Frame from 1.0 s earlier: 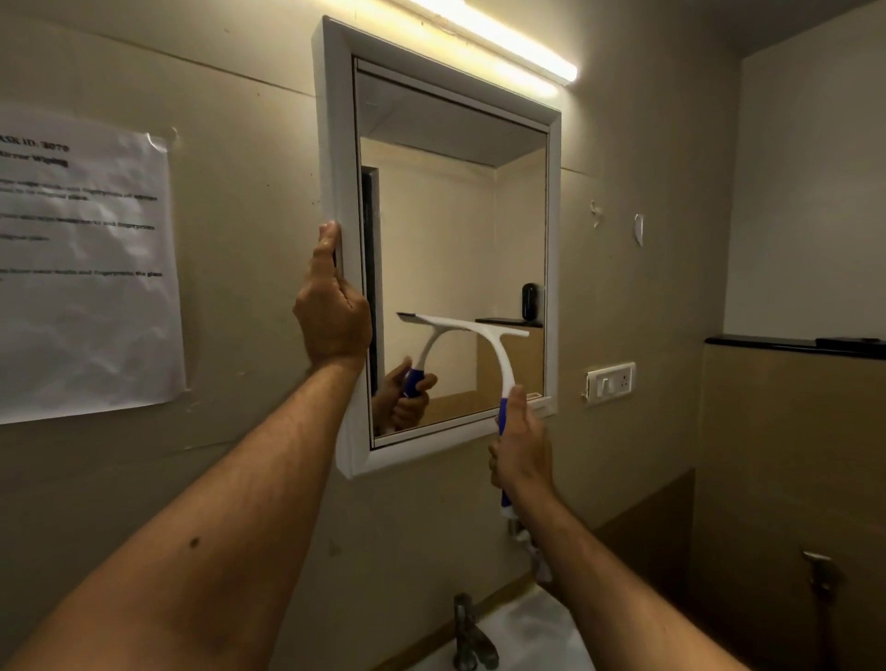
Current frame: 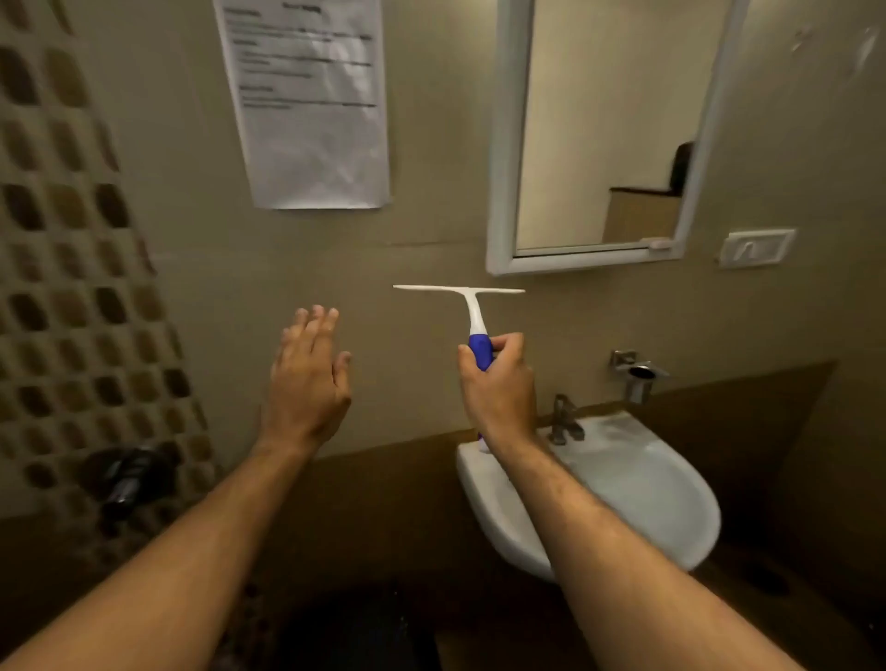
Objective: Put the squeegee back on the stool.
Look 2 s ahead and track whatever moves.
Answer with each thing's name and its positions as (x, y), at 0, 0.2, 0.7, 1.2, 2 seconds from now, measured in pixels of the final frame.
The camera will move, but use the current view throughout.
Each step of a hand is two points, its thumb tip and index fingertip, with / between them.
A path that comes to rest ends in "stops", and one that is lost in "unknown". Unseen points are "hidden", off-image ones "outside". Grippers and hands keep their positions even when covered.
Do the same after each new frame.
white squeegee with blue handle: (476, 322) (398, 380) (338, 525) (357, 608) (365, 628)
left hand: (339, 352)/(328, 311) (284, 409)/(269, 371) (246, 562)/(238, 527) (280, 629)/(268, 605) (292, 663)/(282, 639)
right hand: (464, 343)/(487, 346) (388, 400)/(410, 403) (328, 546)/(343, 542) (350, 627)/(365, 627) (353, 643)/(377, 631)

